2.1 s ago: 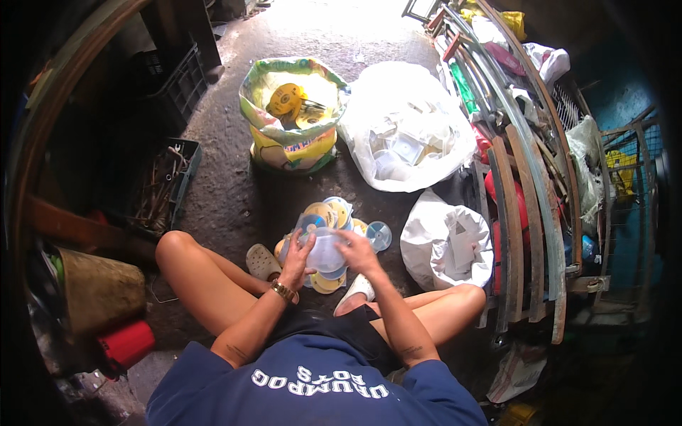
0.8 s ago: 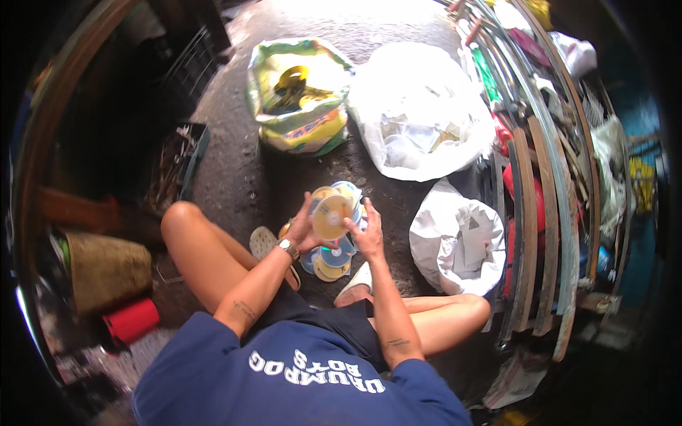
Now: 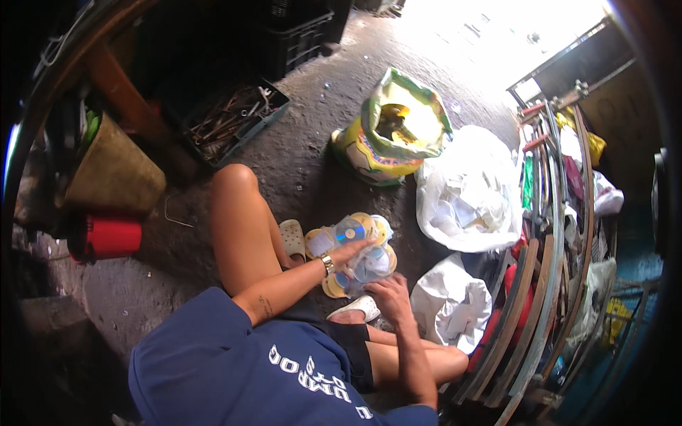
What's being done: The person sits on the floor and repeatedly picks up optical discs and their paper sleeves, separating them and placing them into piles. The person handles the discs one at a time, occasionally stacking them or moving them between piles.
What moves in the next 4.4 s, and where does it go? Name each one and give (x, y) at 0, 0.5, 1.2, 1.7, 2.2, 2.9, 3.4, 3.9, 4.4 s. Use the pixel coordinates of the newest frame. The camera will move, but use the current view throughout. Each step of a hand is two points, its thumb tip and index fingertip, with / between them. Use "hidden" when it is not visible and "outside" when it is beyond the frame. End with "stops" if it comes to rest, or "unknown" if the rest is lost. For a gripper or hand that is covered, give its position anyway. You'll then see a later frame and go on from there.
yellow optical disc: (370, 288) (393, 114) (393, 114) (393, 114) (393, 114) (393, 114) hidden hidden hidden
clear plastic disc case: hidden hidden (331, 236) (373, 261) (357, 258) (457, 227) hidden hidden hidden
shiny optical disc: hidden hidden (323, 235) (365, 257) (353, 298) hidden hidden hidden hidden
clear plastic disc case: (350, 232) (350, 232) (350, 232) (350, 232) (350, 232) (350, 232) (354, 212) (395, 244) (404, 271)
shiny optical disc: (350, 232) (350, 232) (350, 232) (350, 232) (350, 232) (350, 232) (349, 212) (379, 243) (391, 272)
left hand: (372, 238)/(372, 246) (363, 225)/(380, 246) (328, 253)/(327, 221) (365, 243)/(375, 247) (361, 244)/(358, 246) (358, 239)/(349, 240) (341, 229)/(349, 197) (374, 248)/(372, 229) (380, 271)/(386, 251)
right hand: (371, 295)/(366, 291) (392, 251)/(397, 245) (398, 302)/(398, 298) (370, 277)/(375, 257) (360, 310)/(365, 299) (456, 276)/(451, 266) (373, 319)/(373, 312) (374, 261)/(390, 245) (374, 277)/(415, 264)

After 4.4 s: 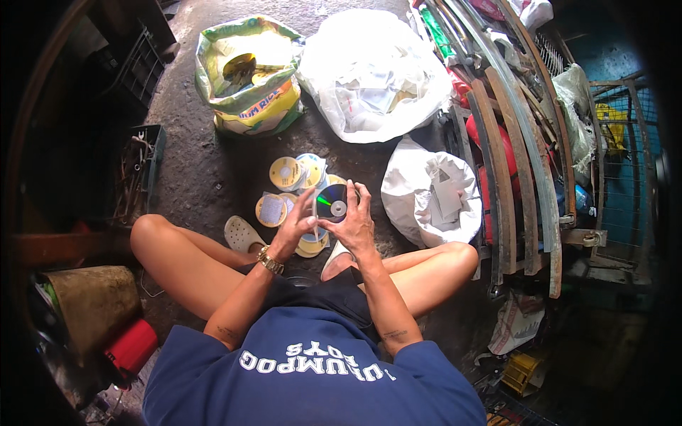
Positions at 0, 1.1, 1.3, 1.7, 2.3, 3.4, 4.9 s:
clear plastic disc case: (323, 208) (311, 208) (351, 164) hidden hidden hidden hidden
shiny optical disc: (336, 204) (239, 68) (239, 68) (239, 68) (239, 68) (239, 68) hidden
clear plastic disc case: (312, 225) (312, 225) (312, 225) (312, 225) (312, 225) (293, 232) (294, 213)
shiny optical disc: (312, 225) (312, 225) (312, 225) (312, 225) (312, 225) (292, 232) (239, 71)
left hand: (312, 217)/(314, 190) (319, 221)/(304, 191) (312, 206)/(294, 173) (359, 407)/(378, 402) (366, 366)/(383, 349) (276, 204)/(301, 200) (270, 193)/(281, 194)
right hand: (322, 220)/(352, 181) (328, 200)/(334, 178) (368, 152)/(362, 154) (336, 215)/(341, 200) (323, 220)/(330, 190) (291, 265)/(286, 230) (293, 226)/(299, 192)

